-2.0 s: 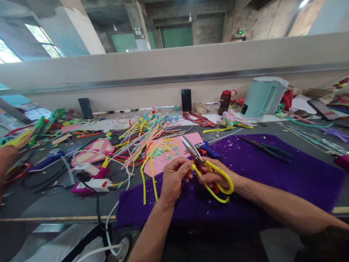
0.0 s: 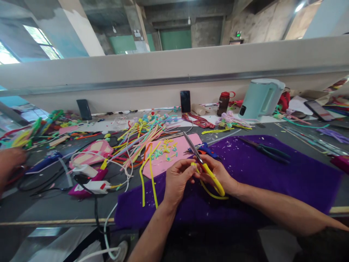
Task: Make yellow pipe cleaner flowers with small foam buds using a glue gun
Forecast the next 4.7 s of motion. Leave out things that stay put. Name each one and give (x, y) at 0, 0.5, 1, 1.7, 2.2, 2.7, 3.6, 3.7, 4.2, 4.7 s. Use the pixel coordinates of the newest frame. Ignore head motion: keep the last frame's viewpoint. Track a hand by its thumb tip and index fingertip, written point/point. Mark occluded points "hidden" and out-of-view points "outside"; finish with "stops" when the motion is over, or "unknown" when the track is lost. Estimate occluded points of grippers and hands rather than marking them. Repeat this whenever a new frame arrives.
scissors with yellow and red handles: (202, 163) (202, 163) (213, 147) (240, 146) (241, 150) (245, 152) stops
yellow pipe cleaner flower: (206, 190) (205, 190) (192, 190) (180, 187) (185, 198) (196, 198) (193, 200) (193, 201) (193, 199) (190, 184)
left hand: (195, 166)/(195, 162) (198, 168)/(196, 165) (176, 160)/(179, 161) (169, 158)/(172, 156) (179, 162)/(183, 161) (191, 174)/(193, 171) (191, 175)/(194, 174) (192, 175)/(194, 175) (190, 175)/(193, 174) (179, 163)/(181, 163)
right hand: (197, 179)/(195, 160) (197, 180)/(195, 161) (206, 159)/(206, 144) (240, 151)/(241, 141) (243, 154)/(244, 145) (220, 153)/(219, 147) (174, 146)/(175, 146) (173, 146)/(173, 147) (169, 157)/(166, 157) (181, 153)/(180, 150)

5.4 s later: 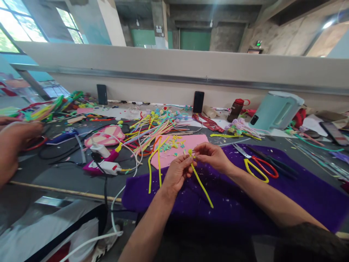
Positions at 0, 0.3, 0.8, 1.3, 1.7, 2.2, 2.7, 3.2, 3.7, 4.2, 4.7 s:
yellow pipe cleaner flower: (200, 182) (201, 183) (201, 180) (200, 179) (200, 186) (200, 186) (199, 192) (201, 186) (200, 183) (202, 185) (202, 184)
left hand: (194, 158)/(194, 160) (195, 160)/(194, 161) (193, 158)/(193, 161) (190, 156)/(189, 158) (194, 160)/(193, 162) (192, 159)/(191, 161) (193, 163)/(192, 167) (196, 160)/(194, 163) (194, 158)/(193, 161) (198, 163)/(197, 164) (197, 161)/(197, 163)
right hand: (198, 159)/(195, 151) (197, 160)/(193, 153) (197, 165)/(192, 159) (205, 148)/(206, 149) (197, 173)/(188, 164) (210, 140)/(208, 142) (191, 175)/(189, 173) (212, 141)/(211, 138) (199, 162)/(196, 159) (202, 163)/(201, 163) (201, 161)/(200, 161)

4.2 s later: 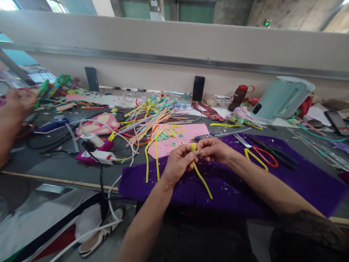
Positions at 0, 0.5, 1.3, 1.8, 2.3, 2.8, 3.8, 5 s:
left hand: (197, 153)/(196, 154) (196, 151)/(195, 153) (194, 148)/(193, 151) (194, 149)/(192, 153) (194, 148)/(192, 151) (195, 150)/(193, 152) (193, 149)/(193, 150) (191, 148)/(191, 152)
right hand: (201, 153)/(199, 153) (200, 151)/(199, 151) (197, 149)/(195, 146) (198, 150)/(197, 149) (197, 149)/(195, 148) (197, 151)/(196, 150) (194, 151)/(194, 150) (211, 140)/(217, 140)

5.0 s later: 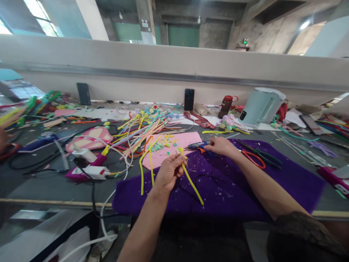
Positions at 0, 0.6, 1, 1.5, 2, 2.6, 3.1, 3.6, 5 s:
blue hot glue gun: (201, 146) (204, 134) (210, 124) (212, 137) (210, 145) (208, 151) stops
right hand: (205, 148)/(210, 147) (209, 143)/(206, 140) (213, 131)/(212, 133) (210, 145)/(208, 143) (212, 158)/(208, 160) (209, 164)/(205, 164) stops

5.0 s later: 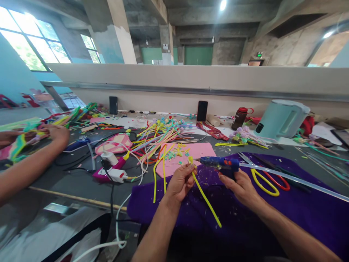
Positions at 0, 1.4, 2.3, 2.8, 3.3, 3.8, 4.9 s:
blue hot glue gun: (221, 164) (218, 165) (218, 165) (221, 163) (215, 150) (213, 154) (205, 155)
right hand: (222, 177)/(219, 176) (220, 177)/(218, 176) (221, 178)/(219, 178) (222, 176)/(219, 178) (218, 155)/(221, 159) (215, 156)/(221, 163) (201, 170)/(199, 169)

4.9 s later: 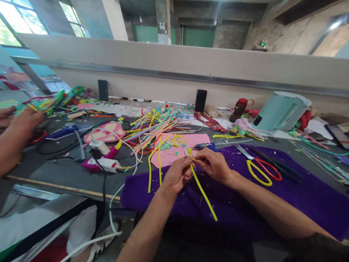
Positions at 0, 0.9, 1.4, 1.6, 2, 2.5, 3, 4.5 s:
yellow pipe cleaner flower: (201, 189) (193, 199) (186, 201) stops
left hand: (193, 159)/(194, 162) (195, 161)/(198, 164) (199, 165)/(200, 171) (200, 166)/(200, 172) (201, 167)/(200, 173) (201, 168)/(200, 173) (202, 168)/(200, 174) (197, 163)/(199, 168)
right hand: (198, 162)/(195, 161) (204, 160)/(202, 162) (210, 156)/(208, 156) (209, 159)/(207, 159) (208, 161)/(206, 162) (209, 162)/(205, 164) (209, 163)/(207, 164) (211, 152)/(205, 149)

